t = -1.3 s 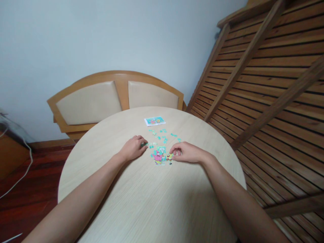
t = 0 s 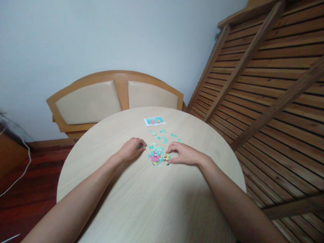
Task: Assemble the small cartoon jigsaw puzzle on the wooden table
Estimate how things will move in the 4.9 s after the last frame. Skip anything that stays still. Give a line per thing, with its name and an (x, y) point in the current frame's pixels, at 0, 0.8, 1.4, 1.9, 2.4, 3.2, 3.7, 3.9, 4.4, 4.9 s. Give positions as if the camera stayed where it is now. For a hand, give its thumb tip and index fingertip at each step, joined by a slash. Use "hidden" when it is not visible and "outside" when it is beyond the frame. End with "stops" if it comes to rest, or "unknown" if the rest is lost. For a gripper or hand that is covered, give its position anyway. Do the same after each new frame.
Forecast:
teal puzzle piece: (146, 147) (162, 149) (169, 156) (167, 159) stops
left hand: (145, 148)/(146, 148) (162, 147)/(160, 150) (160, 167)/(165, 162) (159, 167)/(165, 162) (150, 149)/(154, 148) (147, 145)/(148, 144) (139, 141)/(140, 138) (139, 140)/(141, 137) (143, 141)/(143, 142) (145, 139)/(144, 141)
right hand: (168, 163)/(166, 155) (164, 150)/(165, 151) (170, 159)/(170, 157) (169, 160)/(169, 158) (169, 159)/(168, 158) (165, 150)/(161, 145) (173, 146)/(169, 140) (179, 146)/(178, 139) (183, 144)/(181, 143) (183, 150)/(183, 147)

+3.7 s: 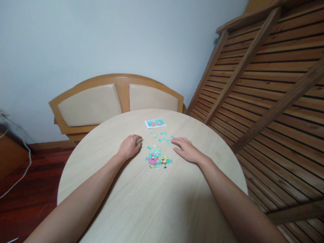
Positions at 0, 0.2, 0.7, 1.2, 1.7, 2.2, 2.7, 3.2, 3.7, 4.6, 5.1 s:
puzzle piece with a black spot: hidden hidden (186, 151) (186, 151) (186, 151) (186, 151) (186, 151) (186, 151) (186, 151) (178, 156) (178, 155)
left hand: (141, 143)/(142, 140) (141, 142)/(142, 139) (144, 143)/(144, 144) (146, 141)/(145, 143) (157, 160)/(159, 153) (155, 161)/(160, 154) (155, 161)/(159, 153) (155, 161)/(160, 153) (157, 162)/(162, 158) (158, 161)/(163, 156) (158, 162)/(163, 156)
right hand: (174, 148)/(170, 143) (181, 149)/(179, 141) (184, 146)/(182, 146) (184, 152)/(184, 150) (178, 150)/(176, 149) (168, 152)/(169, 153) (163, 161)/(164, 162) (163, 161)/(163, 161) (183, 146)/(181, 147) (181, 159)/(179, 158) (181, 158)/(178, 155)

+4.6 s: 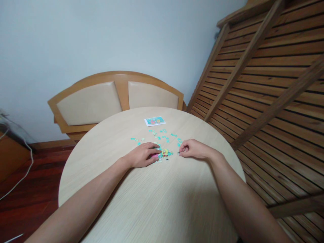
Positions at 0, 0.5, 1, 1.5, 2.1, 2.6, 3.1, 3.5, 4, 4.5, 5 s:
partly assembled cartoon jigsaw puzzle: (160, 154) (161, 154) (161, 154) (161, 154) (161, 154) (161, 154) (161, 154) (161, 154) (161, 154) (161, 164) (159, 163)
teal puzzle piece: (170, 153) (171, 153) (171, 153) hidden hidden hidden hidden hidden hidden (172, 165) (172, 165)
puzzle piece with a black spot: (179, 153) (178, 153) (175, 151) (166, 153) (163, 158) (164, 159) (165, 159) (165, 159) (165, 159) (164, 170) (164, 171)
left hand: (158, 159)/(163, 153) (158, 160)/(163, 153) (158, 160)/(163, 153) (159, 160)/(163, 154) (159, 160)/(163, 154) (158, 160)/(163, 153) (158, 160)/(163, 153) (158, 160)/(163, 153) (158, 160)/(163, 153) (160, 161)/(163, 159) (151, 148)/(153, 144)
right hand: (181, 156)/(180, 155) (181, 155)/(178, 153) (178, 151)/(177, 153) (168, 151)/(168, 153) (166, 159)/(162, 157) (166, 160)/(165, 159) (166, 160)/(165, 159) (169, 154)/(166, 156) (171, 157)/(164, 159) (178, 146)/(174, 140) (184, 146)/(181, 143)

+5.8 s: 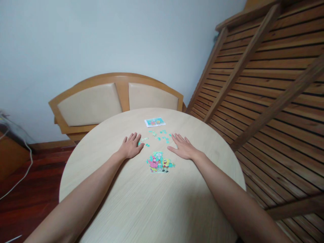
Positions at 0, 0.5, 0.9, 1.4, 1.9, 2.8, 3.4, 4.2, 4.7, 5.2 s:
partly assembled cartoon jigsaw puzzle: (159, 163) (159, 163) (159, 163) (159, 163) (160, 160) (159, 155) stops
puzzle piece with a black spot: (164, 171) (164, 171) (164, 171) (164, 171) (162, 166) (162, 158) (164, 159) stops
left hand: (143, 144)/(141, 136) (149, 145)/(156, 136) (150, 143)/(154, 141) (155, 149)/(164, 145) (163, 162)/(166, 161) (159, 158)/(163, 154) stops
right hand: (168, 147)/(172, 135) (162, 146)/(159, 136) (164, 146)/(162, 137) (166, 150)/(161, 143) unknown

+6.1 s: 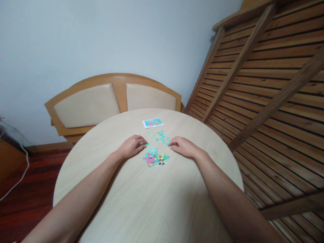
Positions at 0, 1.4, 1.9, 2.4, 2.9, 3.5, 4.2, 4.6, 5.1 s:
teal puzzle piece: (169, 145) (166, 144) (158, 144) (167, 148) (166, 150) (162, 152) (168, 155) (169, 156) (169, 157)
left hand: (146, 146)/(148, 145) (150, 146)/(151, 147) (157, 145)/(156, 144) (158, 161)/(161, 156) (159, 163)/(163, 155) (159, 162)/(162, 156) (156, 159)/(157, 154) stops
right hand: (172, 148)/(168, 147) (167, 147)/(164, 145) (161, 145)/(158, 144) (168, 148)/(163, 148) (167, 150)/(165, 149) (164, 152)/(162, 153) (171, 156)/(168, 157) (171, 159)/(170, 159) (172, 163)/(169, 158)

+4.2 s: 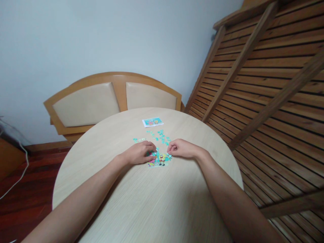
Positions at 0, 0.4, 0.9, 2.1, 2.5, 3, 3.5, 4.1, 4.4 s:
right hand: (171, 156)/(168, 156) (171, 158)/(170, 158) (172, 162)/(169, 158) (167, 151)/(163, 151) (163, 150)/(160, 151) (162, 149)/(158, 149) (162, 149)/(158, 146) (167, 155)/(162, 144) (167, 153)/(161, 143)

